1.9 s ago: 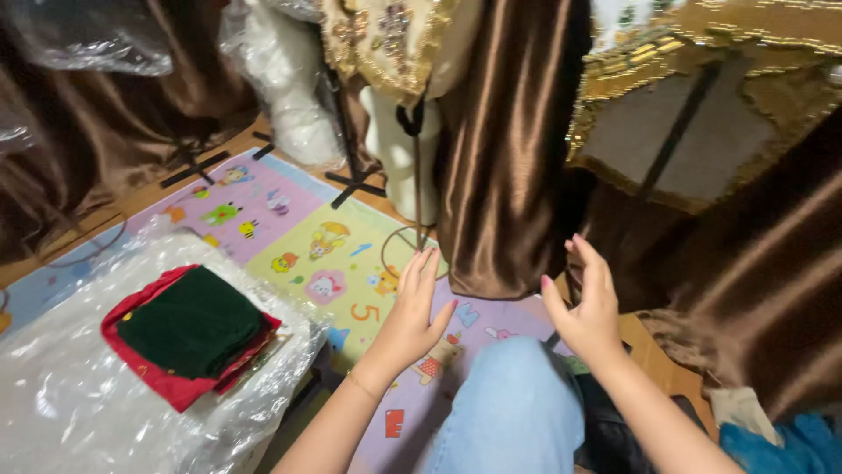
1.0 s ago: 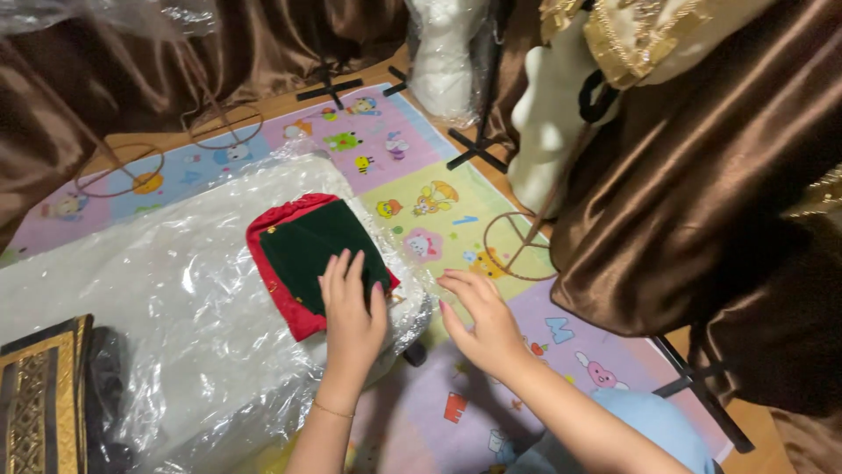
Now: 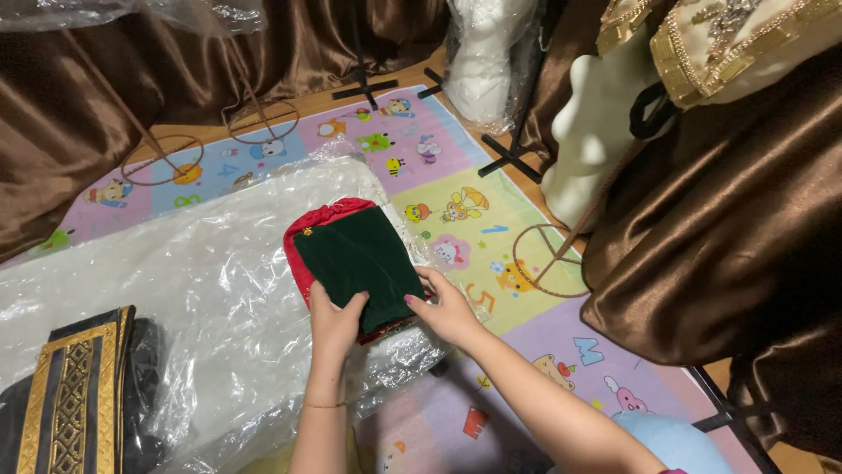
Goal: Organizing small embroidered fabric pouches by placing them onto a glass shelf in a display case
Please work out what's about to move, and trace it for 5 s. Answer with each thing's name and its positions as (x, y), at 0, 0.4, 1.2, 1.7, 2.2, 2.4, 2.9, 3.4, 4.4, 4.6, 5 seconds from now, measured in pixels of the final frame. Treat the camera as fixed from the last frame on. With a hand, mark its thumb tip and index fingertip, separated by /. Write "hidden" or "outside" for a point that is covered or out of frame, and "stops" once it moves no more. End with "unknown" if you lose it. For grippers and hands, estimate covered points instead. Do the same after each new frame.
dark green velvet pouch: (359, 267) (376, 262) (611, 310) outside outside outside hidden hidden hidden hidden hidden
left hand: (368, 295)/(334, 277) (379, 283)/(362, 267) (595, 311)/(590, 276) outside outside outside unknown
right hand: (407, 302)/(411, 267) (419, 301)/(424, 267) (668, 352)/(658, 316) outside outside outside unknown

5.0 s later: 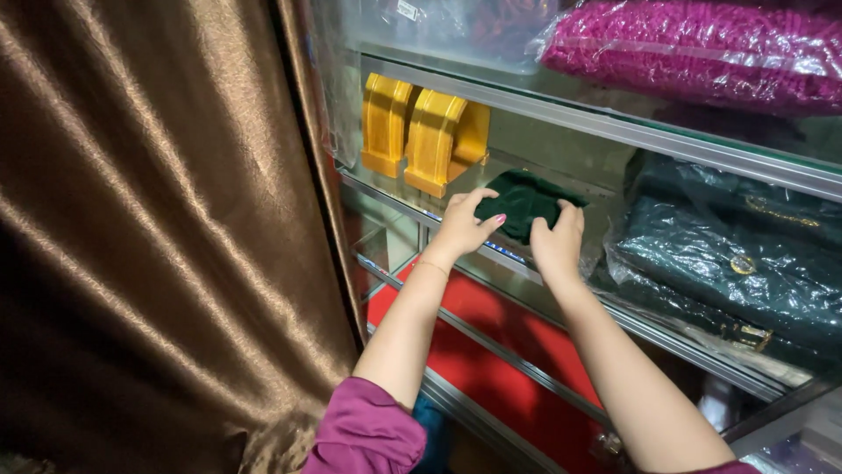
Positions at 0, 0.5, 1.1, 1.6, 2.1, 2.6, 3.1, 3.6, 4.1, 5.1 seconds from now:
dark green velvet pouch: (526, 204) (531, 193) (535, 189) (533, 186) (532, 184) stops
left hand: (503, 221)/(496, 194) (505, 216)/(497, 199) (498, 211)/(498, 192) (488, 215)/(492, 188) (489, 212)/(497, 189) (486, 211)/(496, 182) (484, 210)/(498, 178) (487, 209)/(479, 172) (480, 242)/(478, 217) (315, 428)/(289, 364)
right hand: (538, 218)/(559, 200) (517, 220)/(531, 208) (519, 220)/(528, 216) (518, 218)/(529, 213) (516, 214)/(529, 201) (514, 212)/(525, 204) (514, 209)/(525, 199) (506, 212)/(533, 187) (501, 220)/(522, 187) (362, 380)/(361, 336)

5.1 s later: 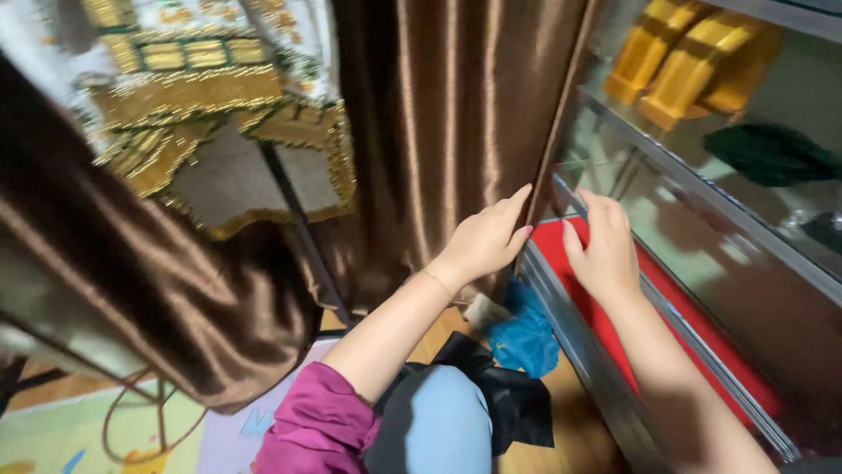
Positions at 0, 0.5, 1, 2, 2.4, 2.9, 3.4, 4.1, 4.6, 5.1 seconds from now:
left hand: (527, 231)/(525, 187) (400, 261)/(388, 215) (251, 344)/(229, 294) outside outside outside outside outside outside outside
right hand: (564, 226)/(582, 192) (419, 253)/(420, 215) (283, 319)/(271, 278) outside outside outside outside outside outside outside

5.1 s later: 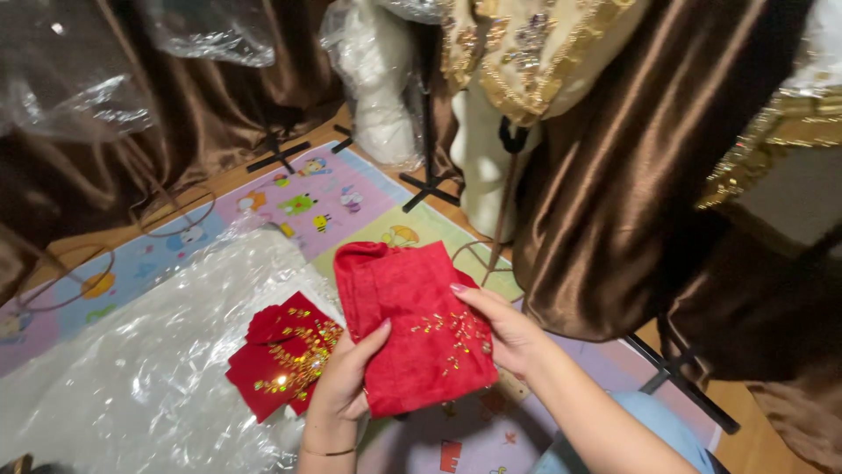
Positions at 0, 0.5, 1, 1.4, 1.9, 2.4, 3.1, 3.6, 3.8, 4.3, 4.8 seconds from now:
red pouch with gold sprig embroidery: (414, 327) (554, 340) (765, 407) outside outside hidden hidden hidden hidden hidden hidden
left hand: (385, 332)/(393, 308) (512, 335)/(529, 323) (686, 383)/(706, 370) outside outside unknown
right hand: (464, 296)/(451, 294) (598, 328)/(585, 301) (816, 430)/(813, 381) outside outside unknown

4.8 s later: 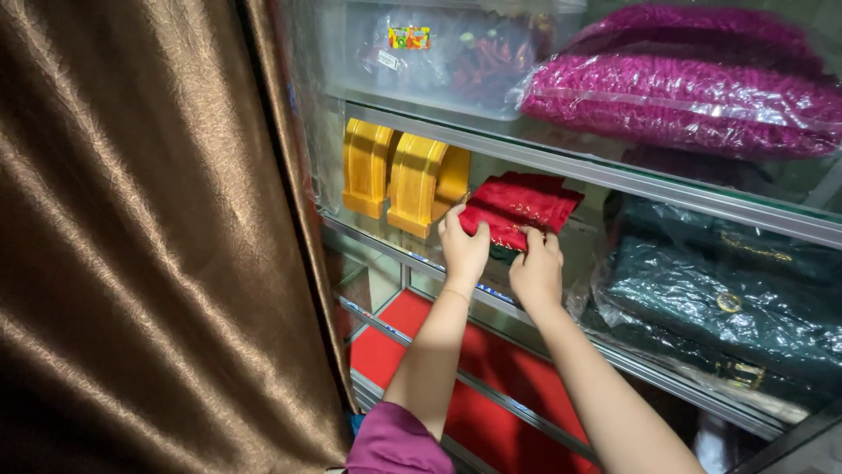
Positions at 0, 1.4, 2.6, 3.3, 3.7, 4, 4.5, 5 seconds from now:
red pouch with gold sprig embroidery: (520, 208) (521, 208) (519, 213) (526, 207) (533, 217) (521, 262) stops
left hand: (486, 225)/(466, 205) (494, 235)/(494, 216) (469, 218)/(449, 206) (474, 212)/(452, 193) (474, 225)/(464, 202) (474, 265)/(458, 233) (411, 420)/(394, 375) outside
right hand: (522, 258)/(519, 233) (511, 248)/(515, 238) (510, 245)/(515, 239) (499, 243)/(514, 222) (491, 251)/(500, 228) (491, 264)/(510, 231) (463, 365)/(485, 328) outside

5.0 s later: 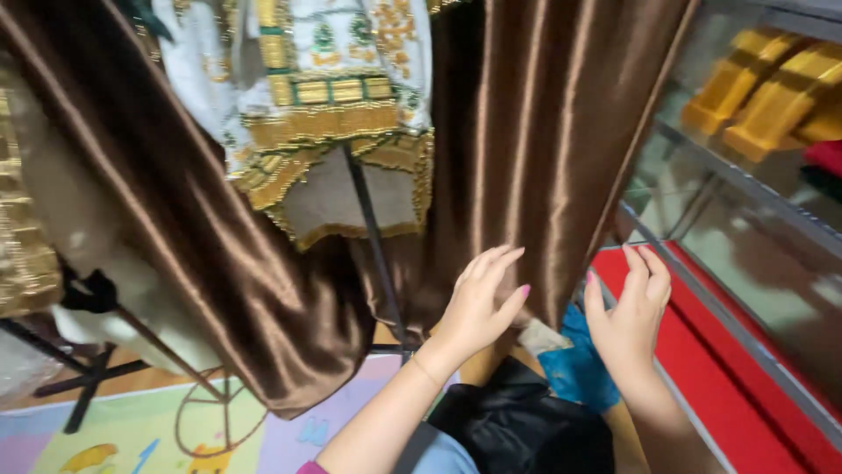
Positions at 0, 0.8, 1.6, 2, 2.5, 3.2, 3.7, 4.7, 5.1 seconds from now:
left hand: (526, 292)/(524, 249) (283, 447)/(264, 406) outside outside outside outside outside outside outside
right hand: (589, 278)/(623, 249) (324, 377)/(324, 336) outside outside outside outside outside outside outside

